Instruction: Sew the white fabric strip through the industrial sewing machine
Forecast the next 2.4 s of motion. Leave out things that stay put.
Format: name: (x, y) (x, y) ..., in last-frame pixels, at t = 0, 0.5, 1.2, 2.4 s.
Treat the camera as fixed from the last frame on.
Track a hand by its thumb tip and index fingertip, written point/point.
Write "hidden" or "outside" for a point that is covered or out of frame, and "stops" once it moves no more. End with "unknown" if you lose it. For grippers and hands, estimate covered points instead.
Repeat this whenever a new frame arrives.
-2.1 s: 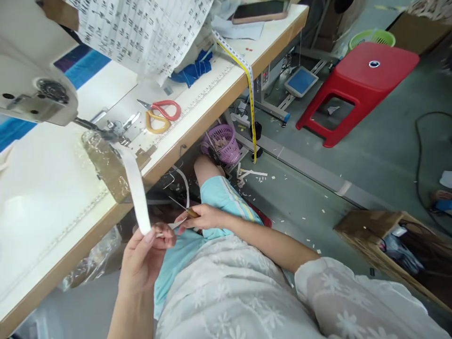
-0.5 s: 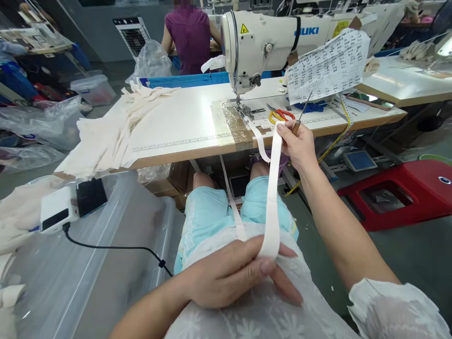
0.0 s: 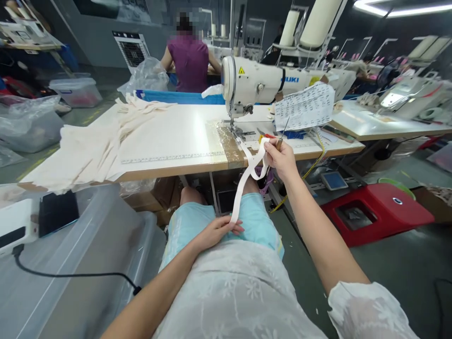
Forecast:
white fabric strip: (244, 181) (245, 169) (244, 179) (238, 169)
wooden-handled awl: (280, 140) (272, 126) (248, 207) hidden
left hand: (241, 222)/(243, 224) (236, 220)/(237, 220) (240, 186)/(246, 196) (240, 183)/(235, 178)
right hand: (263, 141)/(269, 147) (255, 127)/(262, 132) (235, 211)/(237, 213) (242, 176)/(239, 177)

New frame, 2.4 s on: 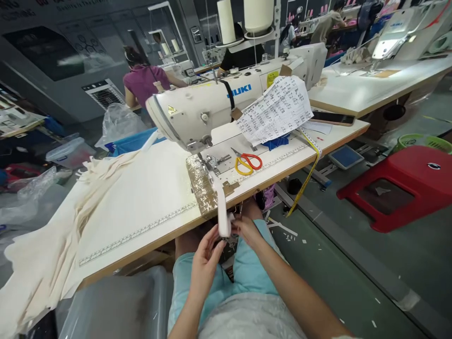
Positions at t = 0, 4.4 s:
white fabric strip: (222, 209) (238, 207)
left hand: (221, 242)/(218, 229) (205, 180)/(202, 165)

